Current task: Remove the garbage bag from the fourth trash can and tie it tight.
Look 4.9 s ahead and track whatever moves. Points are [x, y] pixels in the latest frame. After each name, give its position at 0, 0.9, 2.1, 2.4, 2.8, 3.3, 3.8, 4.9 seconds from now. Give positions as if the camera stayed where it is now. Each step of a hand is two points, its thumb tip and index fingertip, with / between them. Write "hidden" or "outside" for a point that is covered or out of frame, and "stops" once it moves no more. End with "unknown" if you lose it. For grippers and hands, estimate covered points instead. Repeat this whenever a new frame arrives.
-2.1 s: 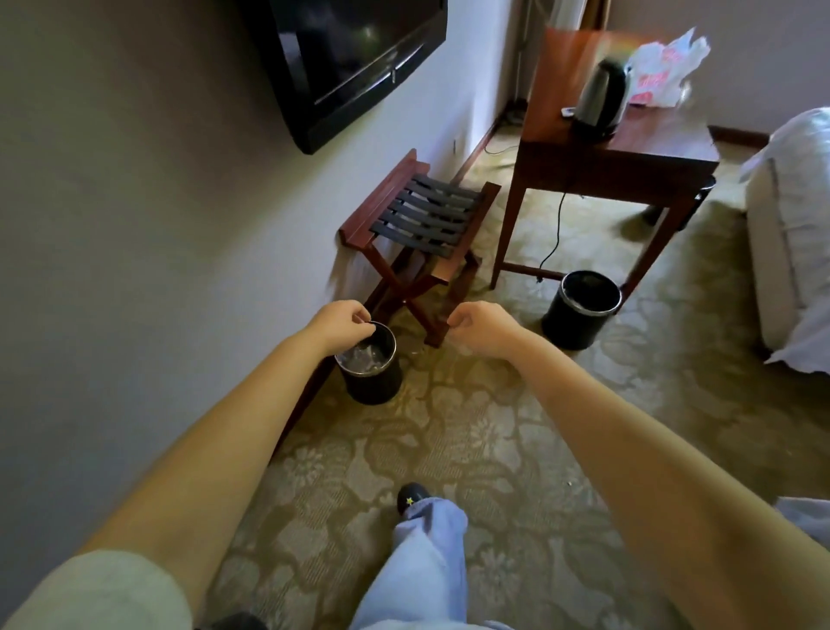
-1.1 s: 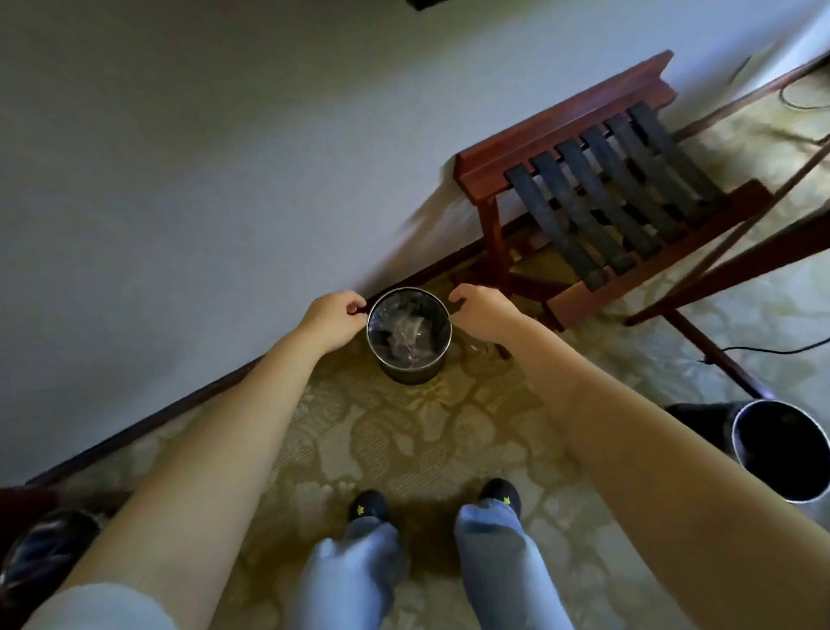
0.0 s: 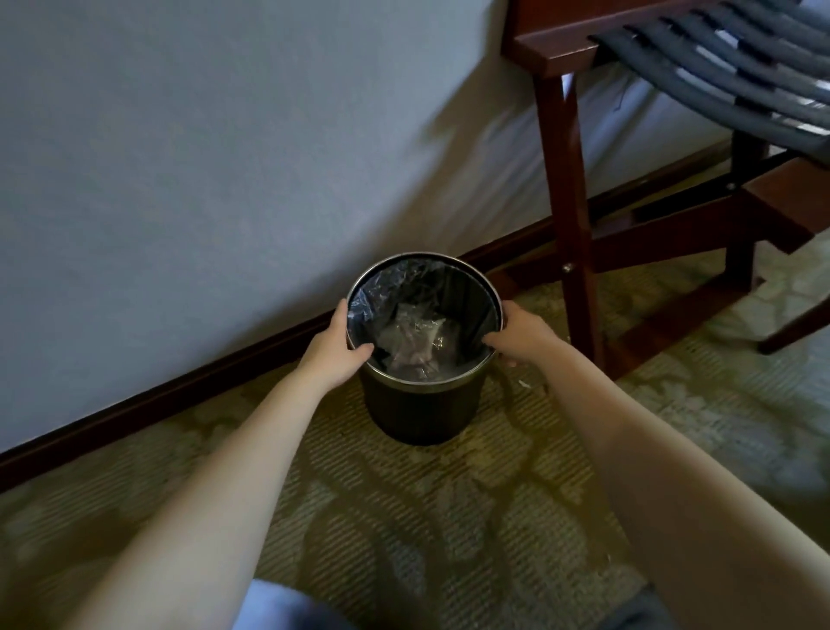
black trash can sleeve with metal rim: [424, 351] [418, 312] [254, 196] [123, 271] [165, 398] [128, 458] [117, 446] [117, 439]
left hand: [374, 344]/[343, 296] [339, 280]/[326, 236] [61, 128]/[51, 54] outside [21, 373]/[31, 337] [16, 469]/outside [35, 479]/outside [415, 311]/[404, 303]
right hand: [485, 335]/[494, 312] [496, 256]/[504, 230] [398, 123]/[402, 95] [271, 183]/[279, 162] [231, 295]/[251, 289] [190, 404]/[198, 368] [199, 411]/[203, 375] [442, 333]/[459, 348]

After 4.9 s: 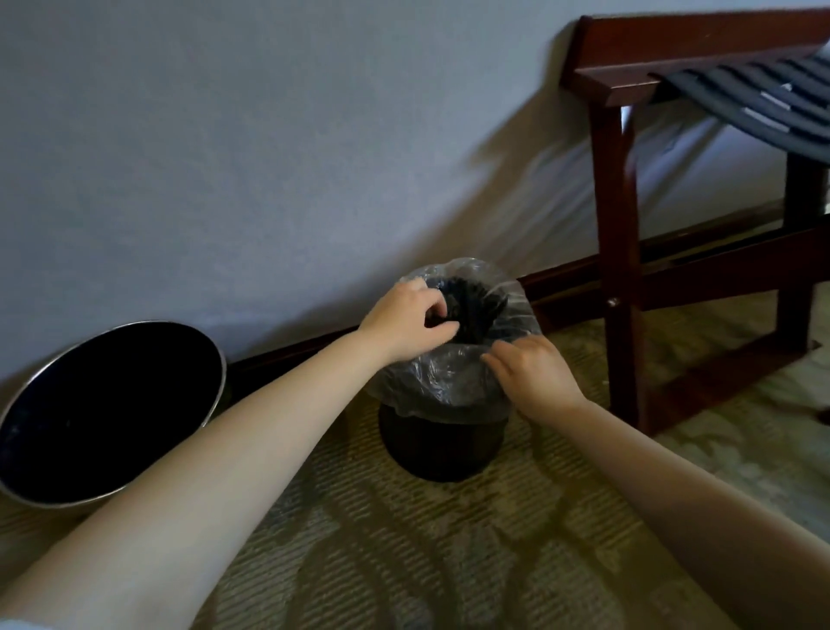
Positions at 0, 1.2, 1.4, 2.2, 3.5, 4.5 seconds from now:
clear garbage bag with trash: [454, 344] [448, 346] [449, 339] [462, 340] [453, 332] [469, 335]
left hand: [456, 322]/[444, 314] [447, 314]/[434, 314] [465, 325]/[459, 321] [414, 260]/[393, 263] [426, 235]/[433, 237] [457, 270]/[449, 241]
right hand: [483, 348]/[498, 368] [467, 308]/[470, 312] [490, 285]/[485, 292] [517, 260]/[524, 265] [459, 285]/[481, 271] [488, 271]/[508, 258]

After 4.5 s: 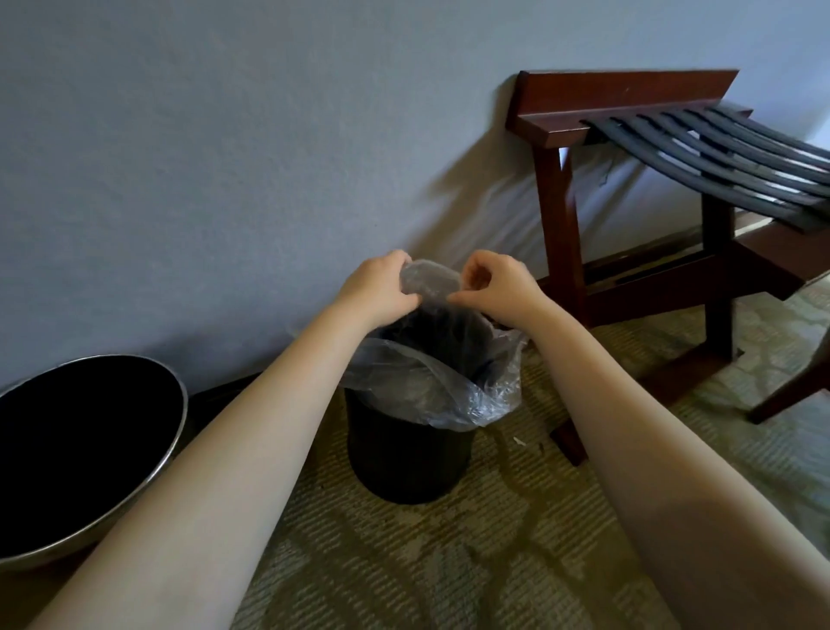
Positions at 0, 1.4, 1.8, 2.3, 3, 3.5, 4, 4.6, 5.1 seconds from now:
clear garbage bag with trash: [432, 357] [433, 348] [426, 348] [421, 355] [413, 340] [423, 349] [413, 353] [414, 357] [414, 371]
left hand: [419, 296]/[411, 268] [453, 297]/[448, 276] [411, 327]/[396, 284] [337, 323]/[334, 314] [395, 324]/[360, 266] [417, 286]/[411, 300] [437, 302]/[438, 309] [373, 305]/[366, 316] [391, 303]/[387, 315]
right hand: [448, 296]/[465, 283] [502, 319]/[516, 280] [482, 310]/[487, 289] [476, 308]/[474, 306] [390, 279]/[399, 286] [425, 297]/[429, 246] [450, 363]/[441, 343] [464, 294]/[459, 288] [418, 316]/[427, 318]

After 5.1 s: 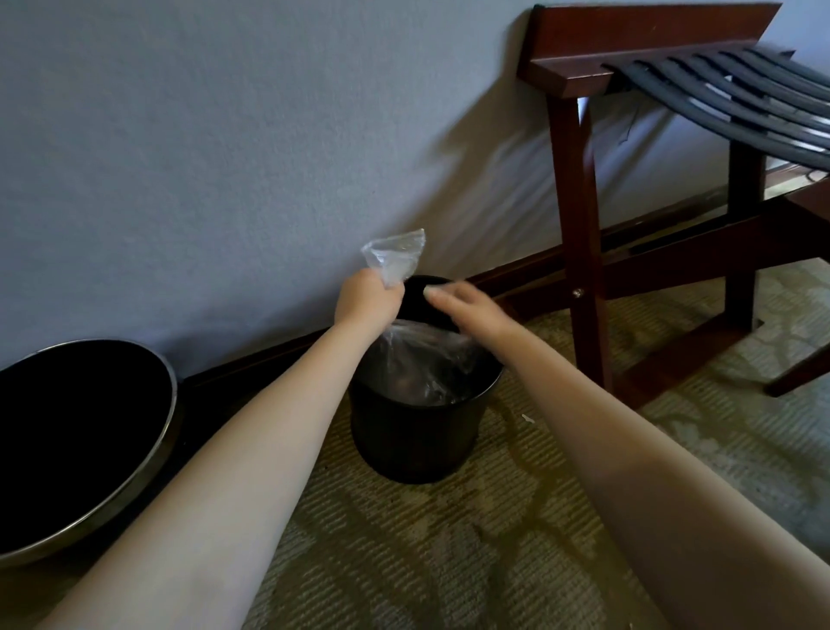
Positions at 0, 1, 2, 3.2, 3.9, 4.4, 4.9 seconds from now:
left hand: [392, 278]/[388, 291] [428, 300]/[420, 281] [449, 313]/[453, 316] [443, 313]/[436, 290] [434, 291]/[442, 281] [434, 301]/[439, 291] [408, 297]/[406, 297]
right hand: [421, 293]/[430, 293] [462, 264]/[468, 288] [464, 319]/[450, 325] [439, 328]/[432, 325] [439, 321]/[449, 331] [441, 323]/[433, 318] [440, 296]/[454, 299]

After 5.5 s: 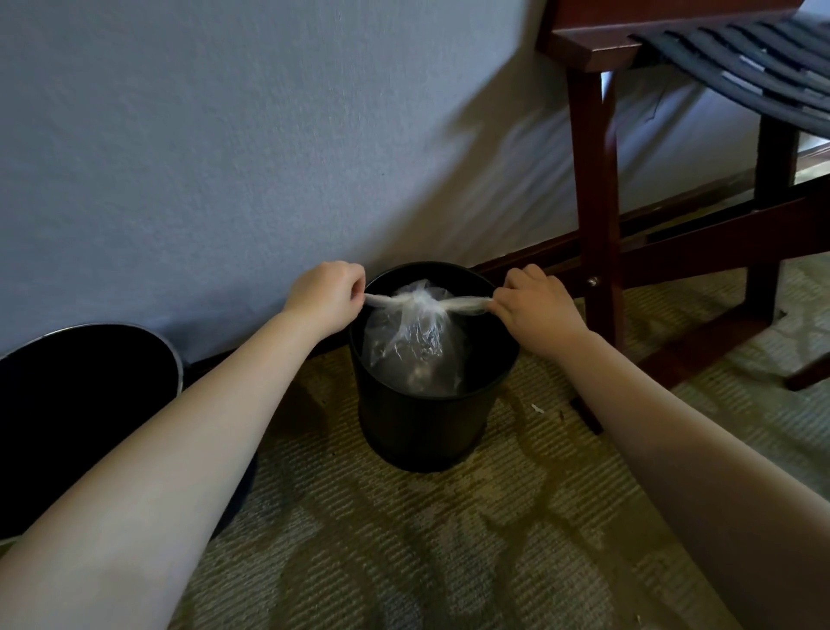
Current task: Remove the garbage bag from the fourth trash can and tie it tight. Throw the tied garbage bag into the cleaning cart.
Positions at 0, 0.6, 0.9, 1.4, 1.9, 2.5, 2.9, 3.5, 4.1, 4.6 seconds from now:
clear garbage bag with trash: [416, 340] [409, 346] [428, 335] [462, 281] [689, 337] [735, 484] [715, 489] [715, 489] hidden hidden
left hand: [359, 288]/[357, 293] [369, 293]/[364, 291] [429, 326]/[417, 291] [467, 192]/[460, 189] [699, 235]/[632, 227] [727, 423]/[721, 417] [691, 406]/[678, 395] [423, 240]/[423, 229] unknown
right hand: [489, 299]/[497, 299] [420, 339]/[428, 317] [435, 297]/[442, 283] [497, 179]/[511, 185] [689, 203]/[712, 218] [774, 430]/[789, 434] [709, 403]/[697, 392] [499, 232]/[493, 227] unknown

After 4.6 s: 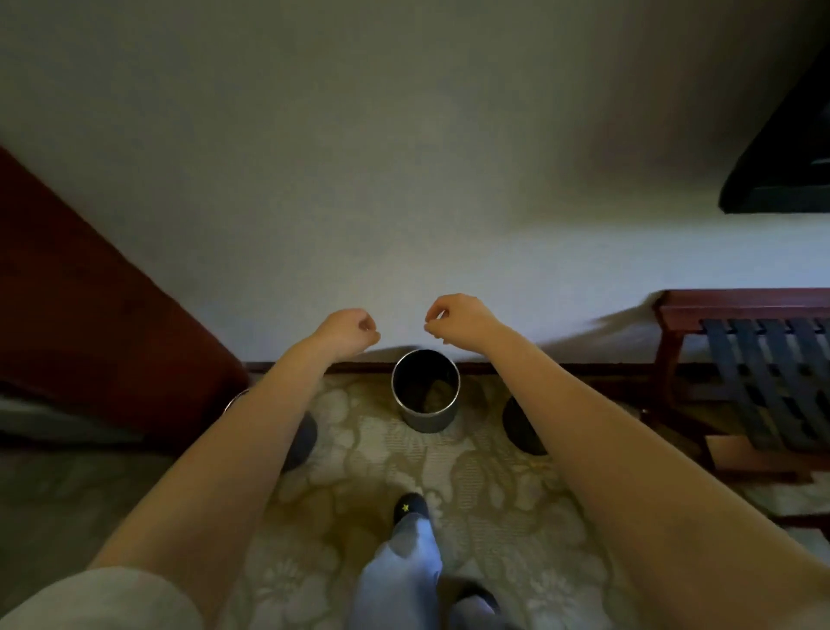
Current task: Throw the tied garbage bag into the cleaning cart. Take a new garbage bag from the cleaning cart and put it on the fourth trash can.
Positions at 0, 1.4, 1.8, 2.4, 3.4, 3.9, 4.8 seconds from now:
left hand: [379, 332]/[372, 329] outside outside outside outside outside outside
right hand: [426, 326]/[426, 324] outside outside outside outside outside outside

